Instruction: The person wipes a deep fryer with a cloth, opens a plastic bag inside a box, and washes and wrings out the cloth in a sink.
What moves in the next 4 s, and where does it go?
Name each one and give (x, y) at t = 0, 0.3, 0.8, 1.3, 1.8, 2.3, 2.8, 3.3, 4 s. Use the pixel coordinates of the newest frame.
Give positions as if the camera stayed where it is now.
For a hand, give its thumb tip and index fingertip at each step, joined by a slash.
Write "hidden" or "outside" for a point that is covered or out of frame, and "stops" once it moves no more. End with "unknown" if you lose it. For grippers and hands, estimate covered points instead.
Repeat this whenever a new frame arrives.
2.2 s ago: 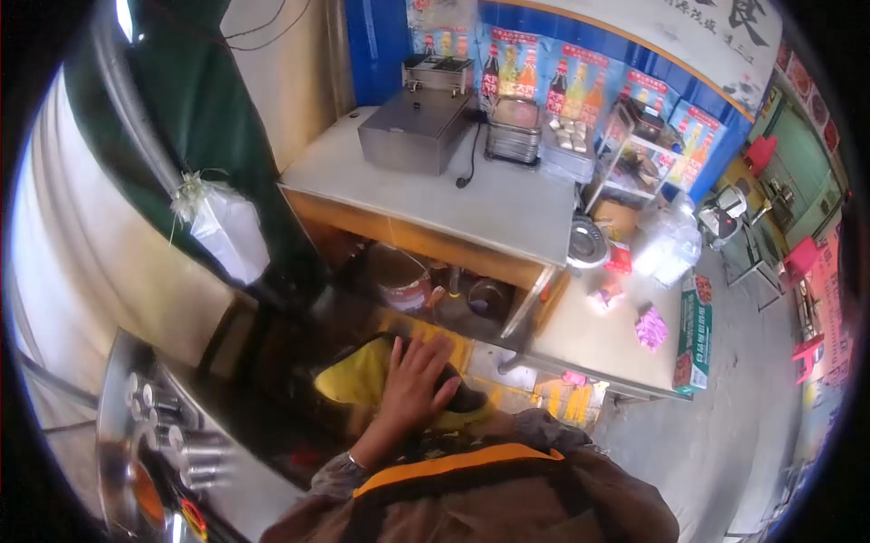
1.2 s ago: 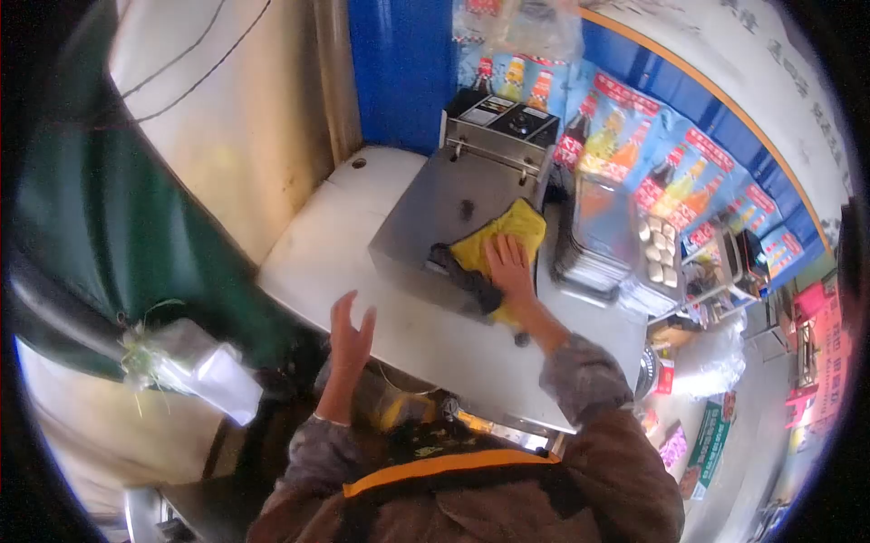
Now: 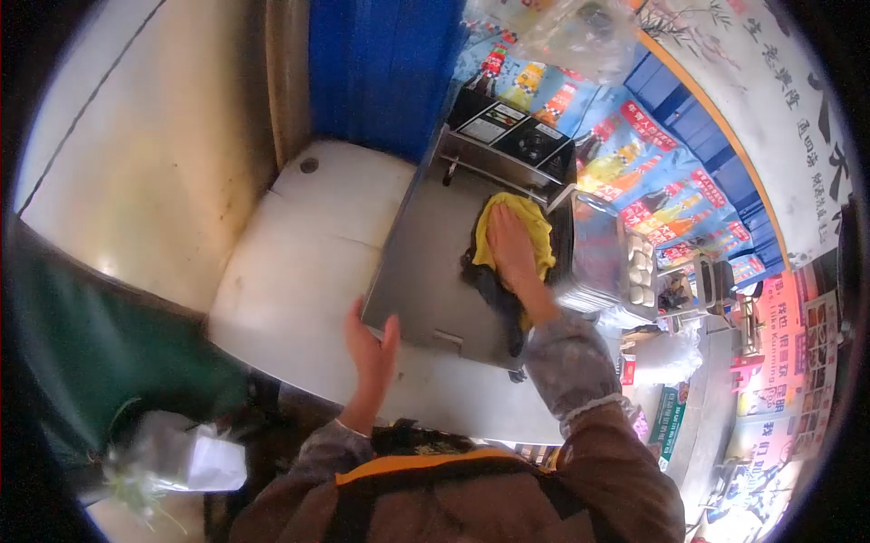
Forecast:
yellow and dark grey cloth: (508, 255) (495, 295) (438, 282) (425, 278) (424, 202) (504, 259) (483, 239) (451, 185) (425, 228)
right hand: (490, 231)/(499, 207) (482, 316)/(490, 282) (405, 233)/(419, 206) (413, 273)/(420, 256) (413, 200)/(427, 200) (502, 250)/(511, 247) (486, 235)/(498, 230) (430, 186)/(428, 179) (412, 240)/(415, 222)

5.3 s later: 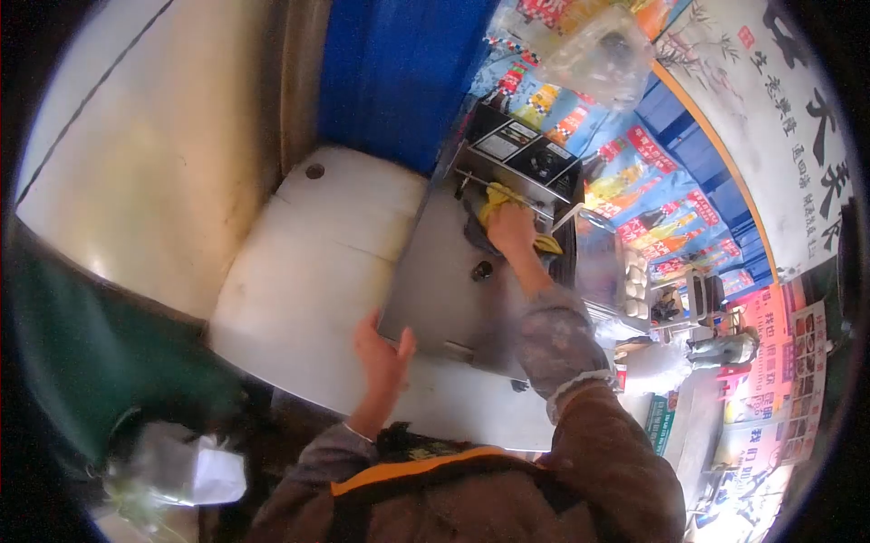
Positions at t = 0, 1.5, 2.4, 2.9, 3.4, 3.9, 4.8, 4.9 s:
yellow and dark grey cloth: (498, 217) (515, 356) (482, 370) (566, 307) (558, 276) (543, 375) (520, 428) (537, 419)
left hand: (407, 334)/(376, 313) (405, 328)/(372, 309) (409, 333)/(378, 308) (498, 280)/(495, 261) (490, 270)/(482, 256) (503, 264)/(494, 251) (502, 267)/(491, 255) (500, 266)/(488, 254)
right hand: (492, 218)/(502, 216) (522, 366)/(520, 352) (491, 375)/(485, 360) (584, 301)/(581, 291) (562, 269)/(556, 266) (540, 399)/(535, 394) (531, 409)/(527, 401) (548, 402)/(544, 393)

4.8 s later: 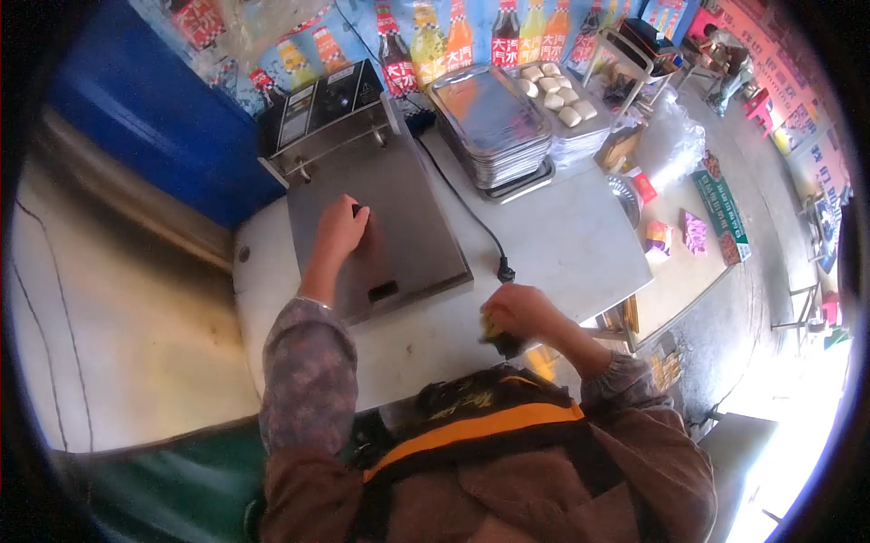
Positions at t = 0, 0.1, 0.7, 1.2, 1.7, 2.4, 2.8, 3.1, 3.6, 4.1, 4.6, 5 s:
yellow and dark grey cloth: (499, 331) (504, 315) (483, 290) (484, 293) (487, 256) (482, 343) (358, 369) (317, 384) (317, 290) (312, 281) (280, 208) (288, 287)
steel fryer lid with black knob: (377, 224) (377, 225) (376, 224) (375, 224) (375, 224) (363, 228) (363, 228) (363, 228) (364, 229) (358, 223) stops
left hand: (365, 209)/(353, 207) (365, 209)/(352, 208) (364, 209)/(352, 207) (365, 209)/(353, 208) (365, 209)/(352, 207) (403, 289)/(391, 283) (368, 380)/(370, 366) (309, 382)/(309, 370) (318, 288)/(307, 280) (305, 265)/(295, 264) (284, 212)/(279, 205) (293, 297)/(293, 286)
right hand: (494, 307)/(488, 300) (500, 291)/(495, 283) (466, 257)/(466, 258) (468, 262)/(468, 260) (478, 221)/(479, 227) (483, 311)/(483, 321) (370, 371)/(356, 348) (326, 307)/(326, 300) (344, 213)/(352, 206) stops

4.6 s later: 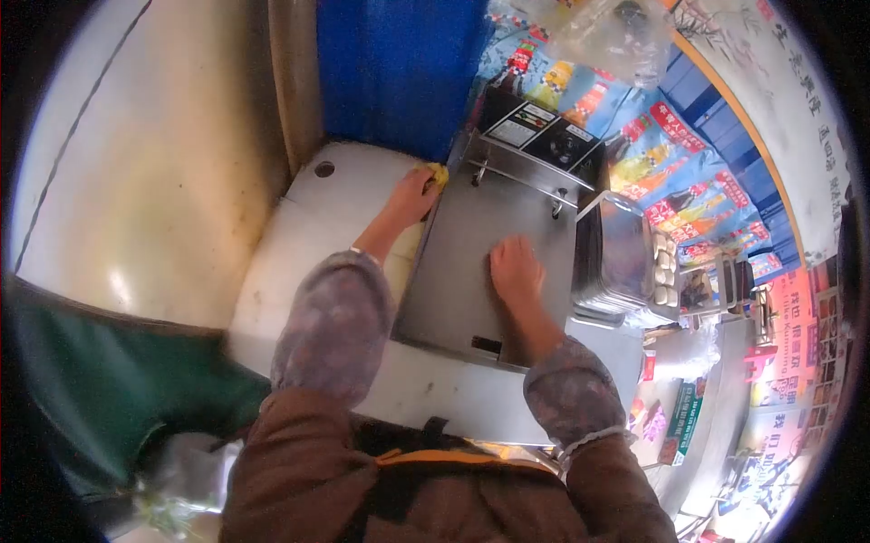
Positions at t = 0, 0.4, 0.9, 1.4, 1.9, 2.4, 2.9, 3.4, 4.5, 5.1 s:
yellow and dark grey cloth: (432, 179) (406, 272) (417, 421) (535, 357) (514, 236) (515, 285) (518, 336) (544, 342) (466, 321) (439, 324)
left hand: (435, 189)/(432, 175) (403, 286)/(411, 275) (399, 423)/(405, 395) (435, 327)/(416, 296) (442, 324)/(399, 291) (438, 322)/(398, 291) (436, 324)/(398, 292) (435, 323)/(398, 293) (432, 321)/(396, 292) (408, 313)/(395, 294)
right hand: (501, 247)/(508, 247) (500, 248)/(506, 247) (507, 348)/(509, 319) (538, 370)/(549, 346) (519, 227)/(526, 214) (523, 278)/(533, 260) (522, 326)/(527, 307) (545, 320)/(542, 302) (486, 311)/(470, 293) (455, 328)/(440, 316)

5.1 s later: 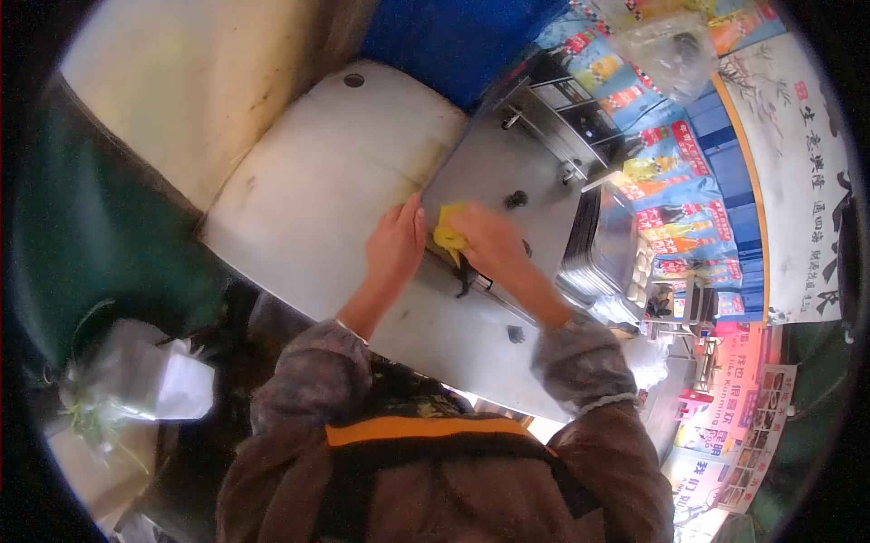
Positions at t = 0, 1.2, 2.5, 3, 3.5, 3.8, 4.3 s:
yellow and dark grey cloth: (453, 235) (512, 204) (505, 163) (479, 191) (478, 169) (491, 173) (292, 283)
left hand: (424, 216)/(415, 195) (420, 214)/(415, 195) (523, 156)/(525, 153) (482, 213)/(488, 206) (509, 186)/(510, 180) (502, 188)/(505, 183) (309, 256)/(308, 249)
right hand: (467, 242)/(456, 227) (510, 232)/(522, 199) (518, 203)/(525, 196) (520, 204)/(526, 195) (518, 202)/(525, 195) (517, 202)/(523, 193) (606, 286)/(612, 275)

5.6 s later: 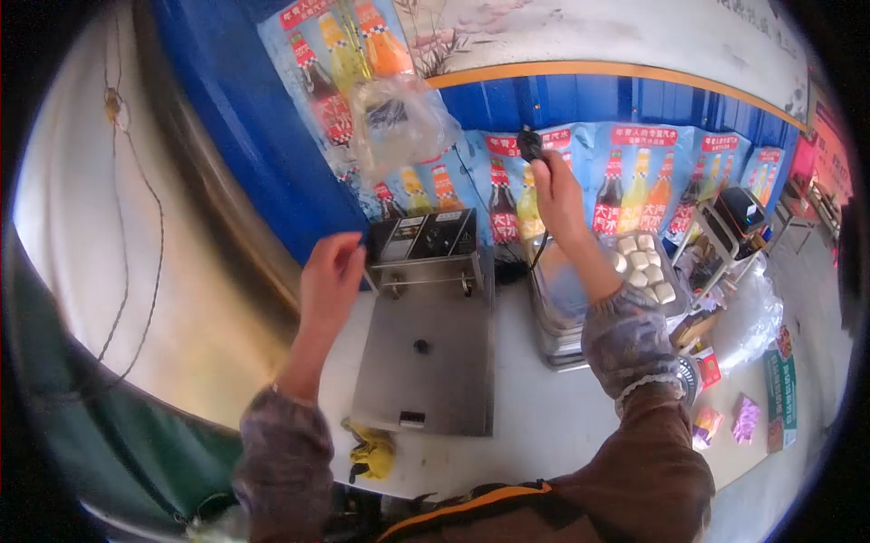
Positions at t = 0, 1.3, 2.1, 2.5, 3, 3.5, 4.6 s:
black power plug with cord: (530, 145) (410, 149) (369, 180) (386, 150) (349, 146) (375, 145) (442, 112)
clear plastic bag covering a power socket: (400, 125) (360, 140) (354, 142) (364, 133) (345, 156) (377, 150) (433, 117)
left hand: (359, 253)/(355, 241) (325, 202)/(329, 190) (336, 187)/(320, 191) (367, 173)/(363, 173) (295, 177)/(301, 174) (341, 182)/(345, 170) (307, 317)/(298, 299)
right hand: (539, 165)/(540, 162) (421, 161)/(429, 154) (378, 189)/(380, 178) (400, 169)/(402, 156) (384, 197)/(373, 179) (401, 175)/(397, 166) (507, 176)/(501, 160)

